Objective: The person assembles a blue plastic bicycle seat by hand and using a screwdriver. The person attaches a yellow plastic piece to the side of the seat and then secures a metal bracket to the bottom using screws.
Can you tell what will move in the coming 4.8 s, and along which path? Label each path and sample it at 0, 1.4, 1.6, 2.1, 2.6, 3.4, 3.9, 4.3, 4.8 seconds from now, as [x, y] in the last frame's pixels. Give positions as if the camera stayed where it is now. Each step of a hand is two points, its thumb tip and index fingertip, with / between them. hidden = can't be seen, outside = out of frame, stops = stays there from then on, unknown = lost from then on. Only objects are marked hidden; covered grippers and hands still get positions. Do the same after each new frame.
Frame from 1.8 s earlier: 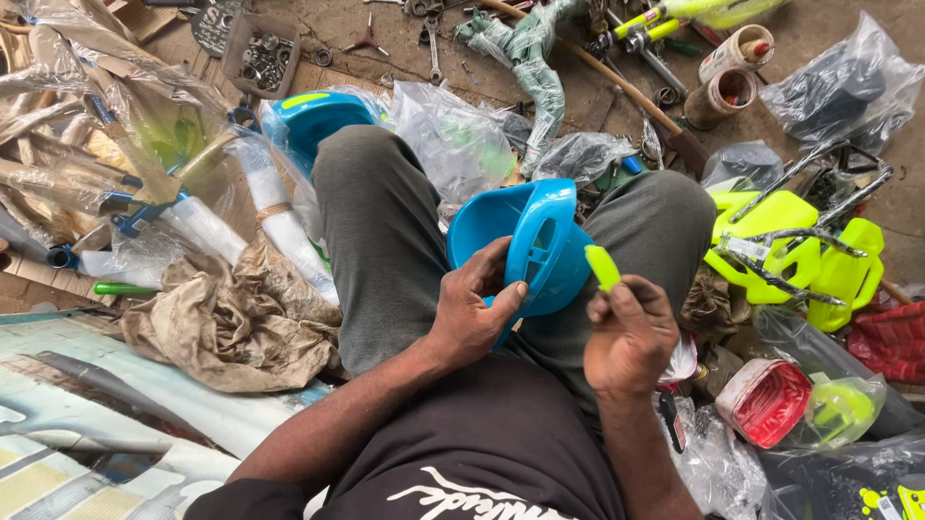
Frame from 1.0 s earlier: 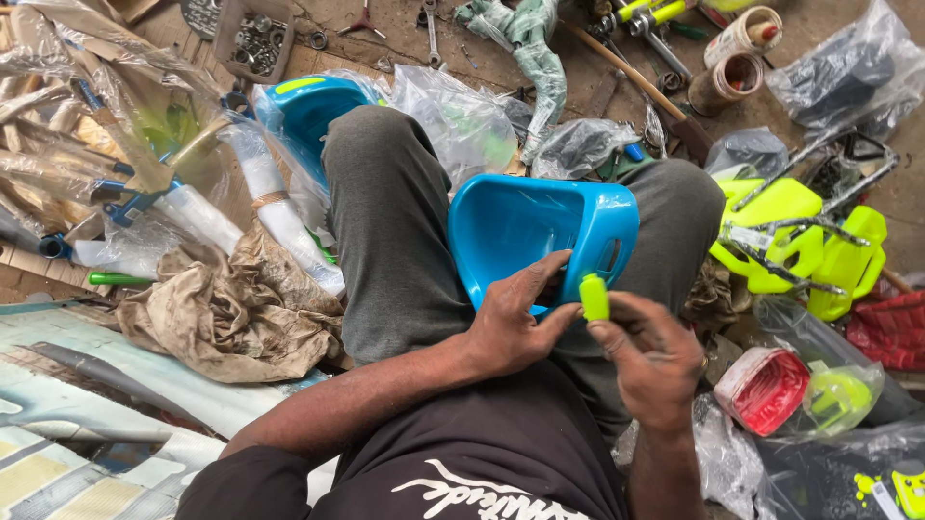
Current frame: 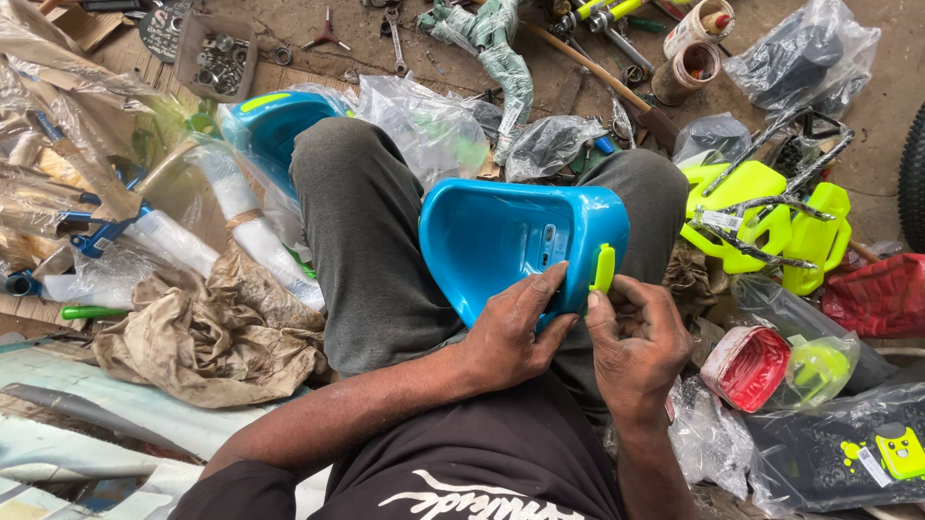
neon yellow plastic strip: [603, 270] [606, 283] [602, 287] [583, 283] [581, 283] [582, 270] [570, 283] [583, 298] [566, 294]
left hand: [574, 322]/[566, 261] [575, 329]/[573, 268] [569, 334]/[570, 264] [565, 325]/[560, 264] [550, 326]/[539, 252] [556, 335]/[546, 261] stops
right hand: [595, 297]/[611, 283] [609, 299]/[614, 295] [605, 305]/[612, 291] [582, 309]/[627, 243] [573, 302]/[596, 246] [561, 303]/[582, 229] [585, 280]/[569, 243] [607, 283]/[595, 270] [583, 284]/[568, 268]

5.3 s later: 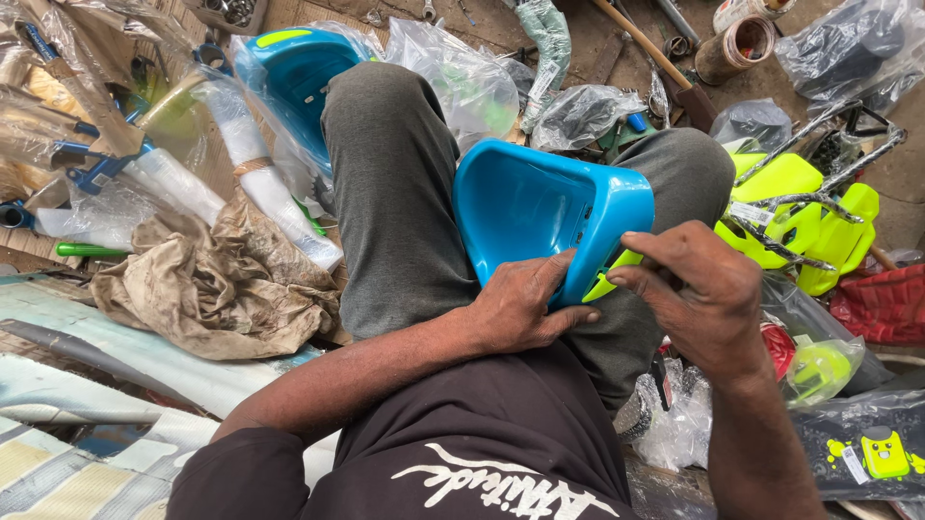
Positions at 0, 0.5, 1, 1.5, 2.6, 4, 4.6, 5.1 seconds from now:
blue plastic child seat: [551, 220] [550, 222] [547, 222] [547, 226] [549, 226] [554, 231] [569, 226] [509, 246]
neon yellow plastic strip: [613, 274] [616, 263] [608, 260] [612, 253] [593, 263] [582, 262] [628, 276] [566, 311]
left hand: [593, 324]/[589, 253] [596, 315]/[588, 247] [598, 313]/[582, 248] [593, 299]/[580, 256] [571, 272]/[576, 262] [562, 267]/[560, 265] [610, 297]/[612, 262] [492, 316]/[545, 270]
right hand: [614, 279]/[628, 239] [613, 263]/[640, 225] [605, 264]/[626, 235] [611, 251]/[641, 224] [595, 259]/[613, 237] [589, 265]/[590, 231] [635, 265]/[653, 239] [567, 355]/[589, 356]

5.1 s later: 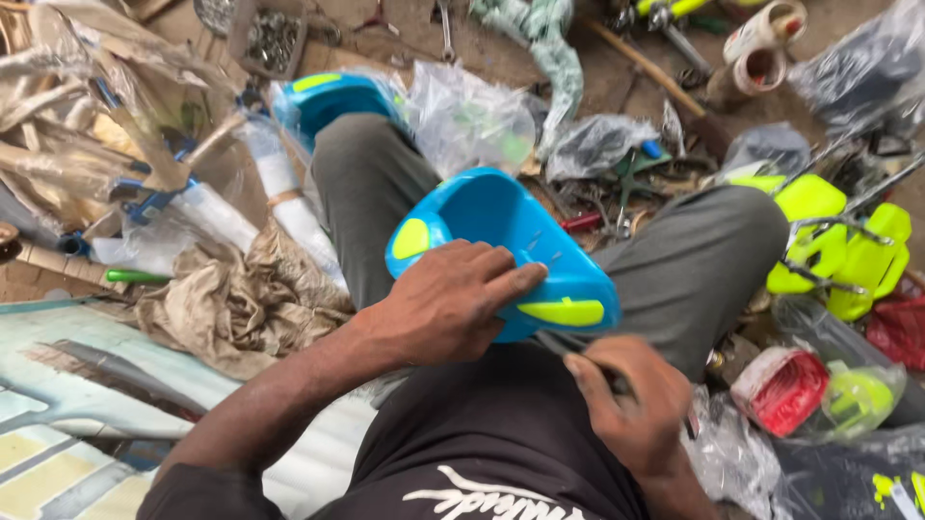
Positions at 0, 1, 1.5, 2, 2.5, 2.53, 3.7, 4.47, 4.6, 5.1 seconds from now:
blue plastic child seat: [503, 253] [509, 246] [517, 246] [519, 213] [514, 218] [514, 216] [520, 216] [527, 251] [530, 256] [517, 253]
neon yellow plastic strip: [562, 312] [568, 293] [579, 288] [517, 293] [515, 304] [514, 304] [504, 310] [610, 221] [601, 225] [571, 202]
left hand: [491, 322]/[538, 273] [533, 313]/[564, 262] [551, 349]/[562, 305] [505, 289]/[519, 278] [513, 303]/[519, 286] [512, 301]/[516, 285] [476, 213]/[483, 205] [426, 260]/[440, 250] [428, 255]/[444, 244] [473, 237]/[478, 209]
right hand: [567, 356]/[589, 356] [581, 304]/[582, 286] [570, 305]/[599, 289] [540, 305]/[536, 277] [534, 308]/[531, 279] [533, 305]/[531, 277] [513, 329]/[523, 291] [611, 256]/[670, 221] [597, 260]/[639, 216] [601, 223]/[609, 203]

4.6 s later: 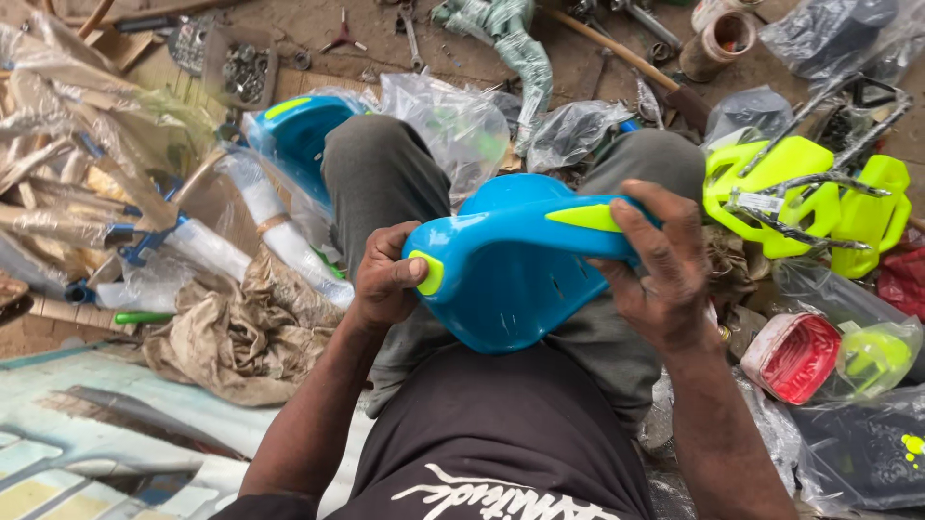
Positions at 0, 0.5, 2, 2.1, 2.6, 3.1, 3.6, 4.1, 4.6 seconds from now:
blue plastic child seat: [520, 257] [514, 254] [846, 268] [838, 239] [701, 91] [681, 92] stops
neon yellow plastic strip: [593, 218] [571, 198] hidden hidden [643, 72] [644, 81] stops
blue plastic child seat: [301, 139] [301, 139] [301, 139] [301, 139] [301, 139] [301, 139] [318, 120] [318, 88] [417, 26]
large clear plastic bag: [447, 127] [447, 127] [447, 127] [447, 127] [447, 127] [447, 127] [447, 127] [477, 159] outside
clear plastic wrapping bag: [283, 150] [283, 150] [283, 150] [283, 150] [283, 150] [283, 150] [310, 118] [312, 79] [408, 27]
left hand: [418, 266]/[435, 254] [460, 244]/[465, 217] [482, 240]/[472, 219] [482, 245]/[473, 225] [480, 262]/[466, 252] [277, 129]/[240, 132] [274, 102]/[261, 99] [259, 86]/[243, 76] [347, 20]/[338, 16]
right hand: [583, 255]/[613, 207] [582, 217]/[583, 197] [753, 297]/[738, 289] [772, 283]/[770, 281] [707, 144]/[774, 123] [762, 158]/[787, 154] [701, 145]/[711, 133] [474, 177]/[479, 143] [812, 287]/[832, 273]

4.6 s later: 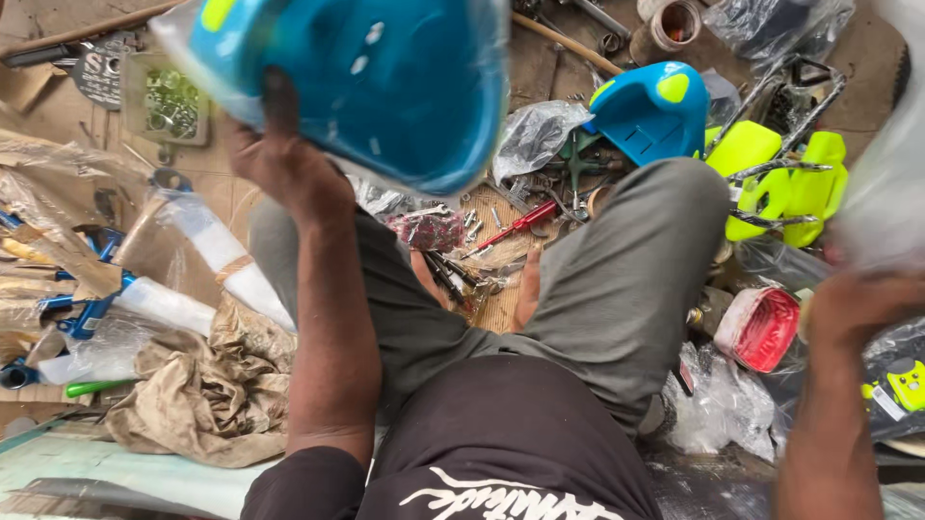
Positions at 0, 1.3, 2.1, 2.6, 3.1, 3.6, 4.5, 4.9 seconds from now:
blue plastic child seat: [354, 79] [577, 286] [835, 238] [734, 133] [541, 165] [494, 234] stops
clear plastic wrapping bag: [344, 87] [534, 266] [678, 256] [520, 250] [49, 260] [216, 166] hidden hidden
left hand: [273, 79]/[263, 72] [486, 210]/[484, 206] [392, 212]/[386, 197] [449, 265]/[441, 246] [89, 367]/[95, 348] [372, 223]/[358, 196] [459, 236]/[451, 227] [445, 241]/[434, 236]
right hand: [763, 280]/[779, 265] [617, 256]/[674, 191] [800, 259]/[864, 216] [765, 167]/[777, 127] [578, 177]/[634, 143] [507, 201]/[521, 165] [637, 355]/[649, 346] [634, 345]/[644, 340]

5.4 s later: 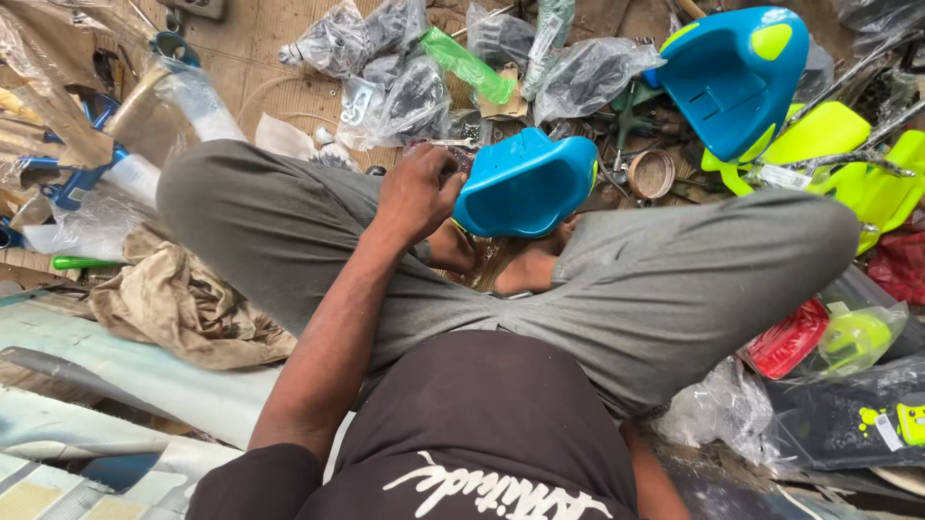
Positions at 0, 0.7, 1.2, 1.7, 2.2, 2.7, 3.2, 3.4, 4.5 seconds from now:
blue plastic child seat: [526, 185] [523, 109] [286, 21] [376, 38] [390, 37] [409, 37] [374, 16] outside outside
dark red plastic packet: [447, 157] [447, 157] [447, 157] [447, 157] [431, 155] [457, 134] [434, 107] stops
small plastic bag of hardware: [415, 101] [415, 101] [415, 101] hidden hidden hidden [414, 122] [401, 110] [428, 138]
left hand: [461, 178]/[452, 171] [455, 135]/[448, 127] [338, 73]/[333, 68] [382, 82]/[372, 88] [395, 75]/[380, 80] [412, 81]/[404, 74] [358, 47]/[359, 38] [304, 32]/[307, 23] [299, 10]/outside
right hand: [683, 310]/[690, 308] [843, 125]/[846, 121] [511, 192]/[508, 179] [446, 208]/[448, 191] [473, 170]/[478, 144] [480, 183]/[502, 160] [433, 151]/[438, 106] [407, 118]/[432, 96] [452, 140]/[450, 127]

